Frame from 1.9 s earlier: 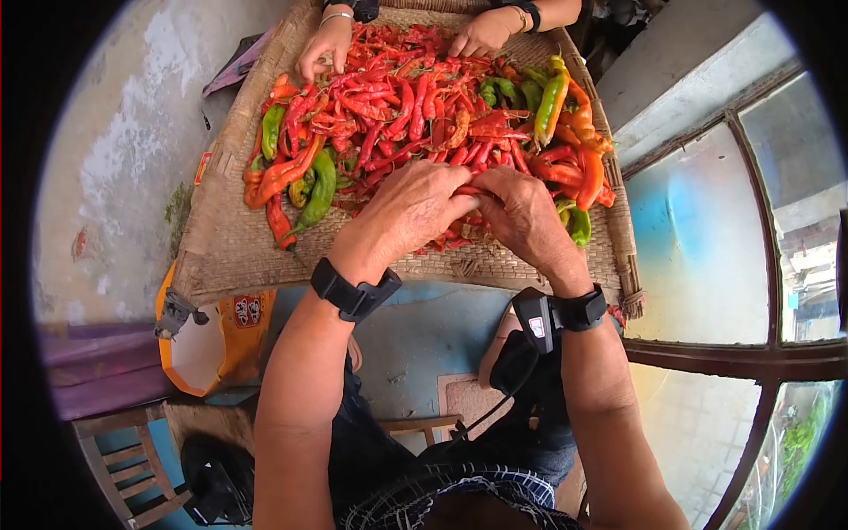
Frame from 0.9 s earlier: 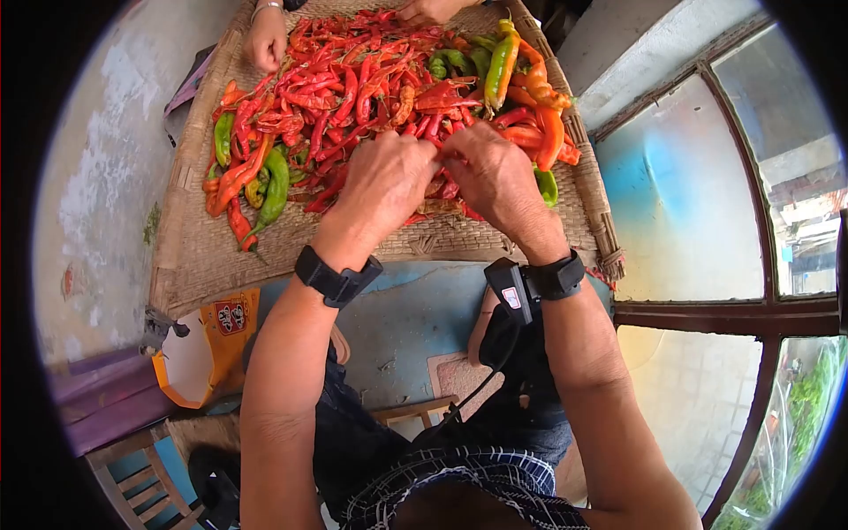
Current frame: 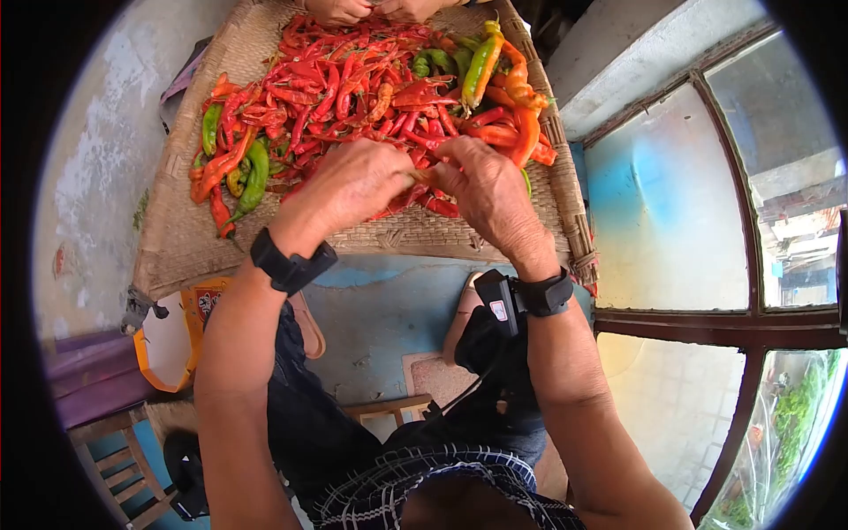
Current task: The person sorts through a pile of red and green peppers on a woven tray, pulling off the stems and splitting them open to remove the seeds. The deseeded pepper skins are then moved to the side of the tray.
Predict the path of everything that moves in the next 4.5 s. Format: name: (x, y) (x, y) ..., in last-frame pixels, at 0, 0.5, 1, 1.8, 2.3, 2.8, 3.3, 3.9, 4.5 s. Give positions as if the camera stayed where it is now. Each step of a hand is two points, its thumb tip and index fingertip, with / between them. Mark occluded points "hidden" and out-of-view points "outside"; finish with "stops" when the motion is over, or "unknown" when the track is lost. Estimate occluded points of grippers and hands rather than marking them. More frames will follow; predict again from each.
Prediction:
orange-red chili pepper: hidden hidden (442, 148) (435, 97) hidden hidden hidden hidden hidden
thin brownish pepper: hidden hidden hidden hidden (433, 103) (416, 76) (364, 36) hidden hidden
left hand: (405, 181)/(396, 177) (418, 99)/(410, 58) (405, 155)/(412, 139) (412, 144)/(397, 105) (361, 61)/(331, 47) (386, 94)/(381, 78) (352, 43)/(342, 19) (413, 137)/(420, 118) (368, 80)/(369, 71)
right hand: (445, 173)/(449, 162) (473, 152)/(478, 143) (462, 165)/(466, 153) (438, 132)/(450, 131) (439, 132)/(442, 119) (415, 112)/(415, 103) (420, 166)/(413, 130) (437, 126)/(434, 114) (431, 160)/(443, 162)

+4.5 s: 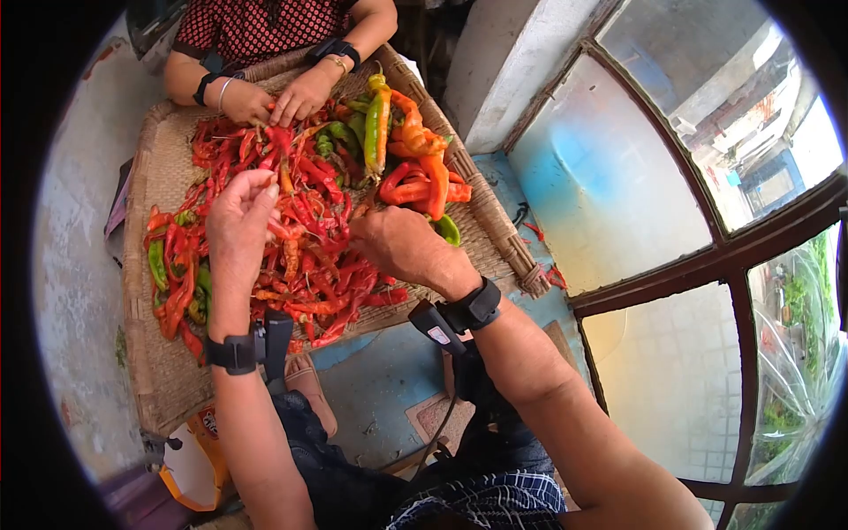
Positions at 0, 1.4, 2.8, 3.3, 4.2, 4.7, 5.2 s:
left hand: (274, 189)/(273, 176) (315, 173)/(312, 168) (304, 248)/(289, 241) (245, 172)/(225, 156) (330, 223)/(324, 208) (324, 213)/(327, 220) (337, 226)/(333, 198)
right hand: (356, 240)/(367, 237) (373, 233)/(364, 221) (340, 238)/(341, 226) (373, 191)/(382, 193) (378, 249)/(374, 238) (376, 219)/(370, 203) (369, 225)/(365, 217)

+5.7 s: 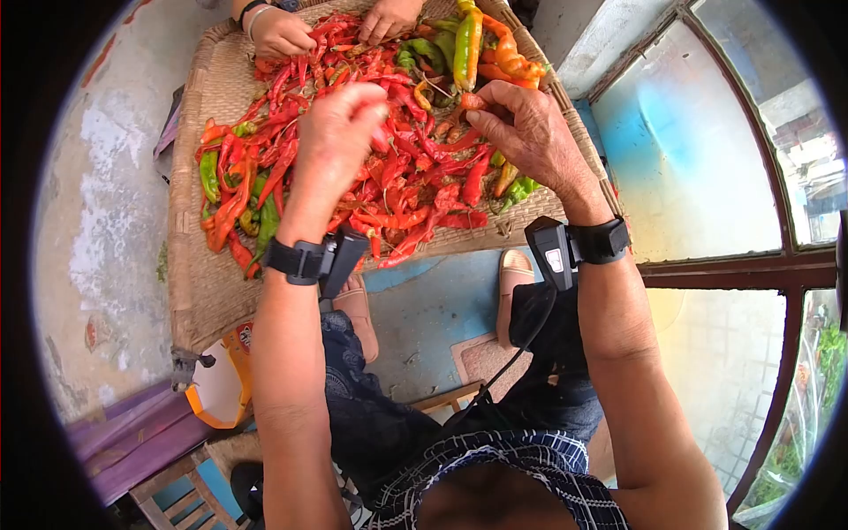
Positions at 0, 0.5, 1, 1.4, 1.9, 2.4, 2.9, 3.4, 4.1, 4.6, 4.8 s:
red chili pepper: hidden hidden hidden (439, 123) (398, 93) (398, 93) (398, 93) hidden hidden hidden hidden
red chili pepper: hidden hidden hidden hidden (436, 151) (368, 76) hidden hidden hidden hidden hidden
long red chili pepper: (474, 182) (474, 182) (474, 182) (474, 182) (474, 182) (474, 182) (472, 181) (423, 72) hidden hidden hidden
short red chili pepper: hidden hidden hidden hidden hidden hidden hidden hidden (434, 159) (437, 122) (428, 128)
left hand: (380, 109)/(385, 97) (442, 141)/(434, 138) (414, 127)/(410, 114) (426, 128)/(415, 132) (412, 131)/(416, 108) (345, 89)/(340, 84) (445, 139)/(429, 140) (402, 96)/(386, 90) (431, 218)/(424, 220) (331, 82)/(316, 64) (401, 108)/(391, 75)
right hand: (468, 115)/(474, 108) (457, 117)/(458, 105) (466, 162)/(455, 152) (459, 133)/(463, 118) (453, 163)/(464, 156) (476, 155)/(471, 144) (482, 167)/(471, 164) (475, 127)/(469, 104) (461, 151)/(456, 141) (457, 137)/(460, 127) (446, 139)/(449, 129)

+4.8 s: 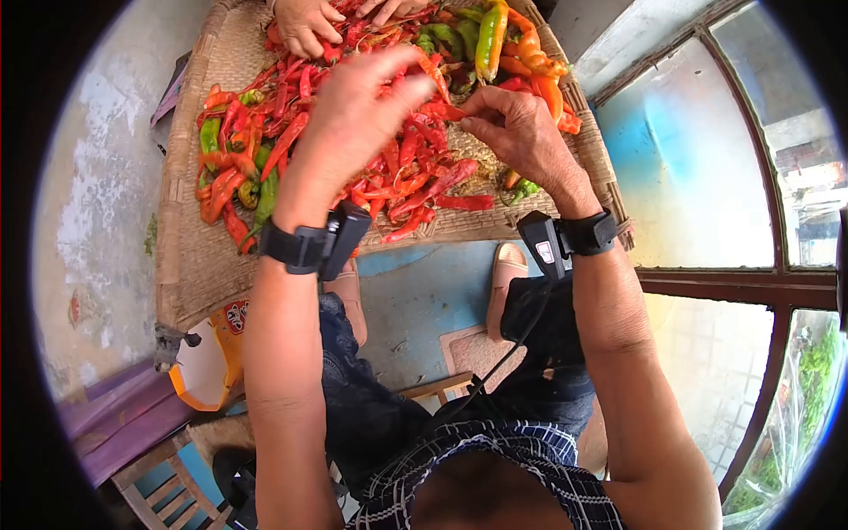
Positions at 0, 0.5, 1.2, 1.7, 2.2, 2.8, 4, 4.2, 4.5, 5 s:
red chili pepper: hidden hidden (419, 110) (355, 25) hidden hidden hidden hidden hidden hidden
curved red chili pepper: hidden hidden hidden hidden (407, 116) (320, 39) (336, 60) (336, 60) hidden hidden
wrinkled orange-red pepper: hidden hidden hidden hidden hidden hidden (455, 126) (457, 128) (473, 100) (430, 76)
left hand: (429, 87)/(419, 53) (353, 54)/(335, 32) (399, 116)/(415, 93) (378, 48)/(370, 48) (387, 108)/(400, 90) (347, 58)/(329, 58) (393, 132)/(384, 112) (399, 132)/(404, 104) (376, 74)/(379, 49) (403, 83)/(392, 76)
right hand: (465, 124)/(468, 115) (439, 135)/(443, 117) (438, 127)/(434, 119) (470, 89)/(463, 85) (417, 138)/(411, 124) (422, 125)/(424, 115) (468, 125)/(473, 127) (469, 123)/(475, 128) (488, 102)/(488, 113) (461, 88)/(458, 97)

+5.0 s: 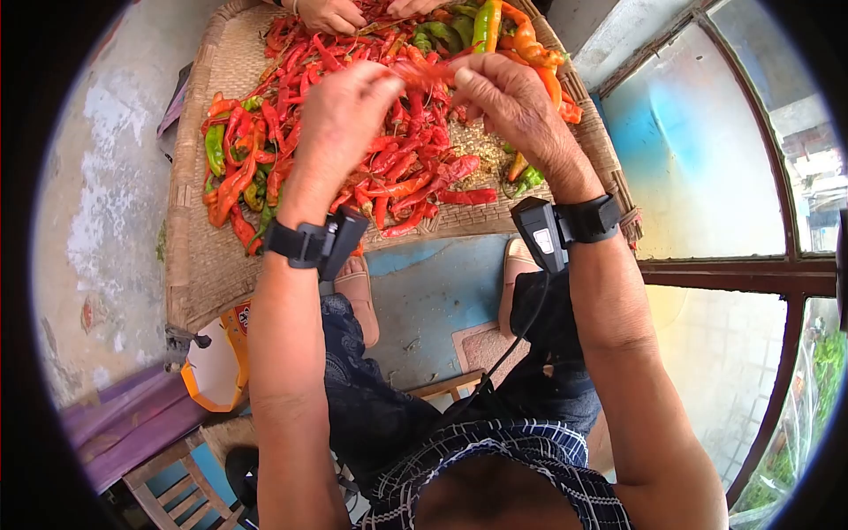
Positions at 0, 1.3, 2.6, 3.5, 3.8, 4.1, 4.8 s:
left hand: (397, 81)/(387, 75) (414, 83)/(412, 59) (353, 42)/(341, 25) (372, 64)/(357, 46) (419, 120)/(425, 109) (433, 133)/(439, 125) (396, 108)/(401, 87)
right hand: (454, 82)/(453, 92) (467, 69)/(456, 84) (467, 161)/(456, 146) (425, 159)/(439, 147) (443, 153)/(447, 140) (445, 146)/(448, 139) (446, 122)/(452, 118)

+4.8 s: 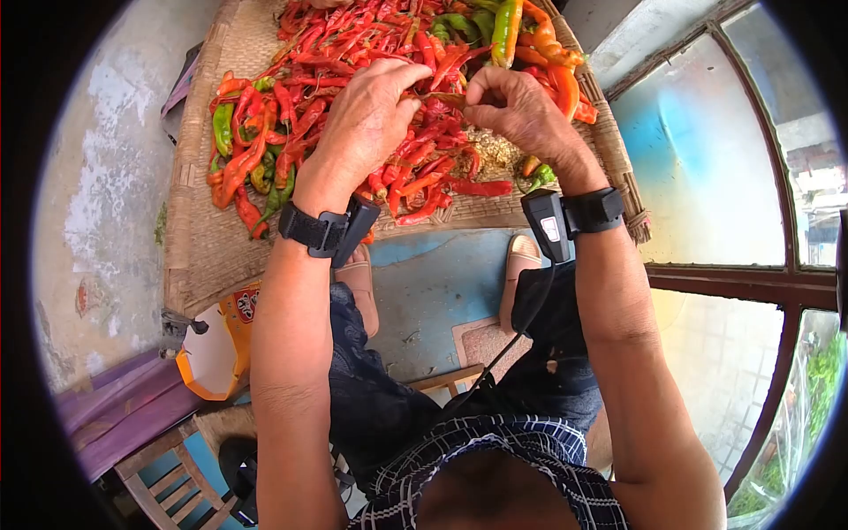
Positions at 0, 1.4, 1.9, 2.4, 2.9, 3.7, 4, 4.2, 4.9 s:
dark red chili pepper: (448, 98) (469, 99) hidden hidden hidden hidden hidden hidden hidden
left hand: (417, 95)/(424, 74) (453, 119)/(445, 109) (369, 29)/(342, 14) (403, 71)/(395, 63) (431, 118)/(428, 90) (345, 29)/(303, 14) (371, 50)/(360, 32) (389, 68)/(384, 53) (325, 26)/(290, 20)
right hand: (467, 113)/(473, 109) (485, 85)/(486, 84) (481, 89)/(481, 84) (460, 88)/(466, 82) (451, 117)/(464, 113) (421, 140)/(416, 119) (415, 142)/(412, 130) (431, 126)/(430, 115) (428, 133)/(421, 119)

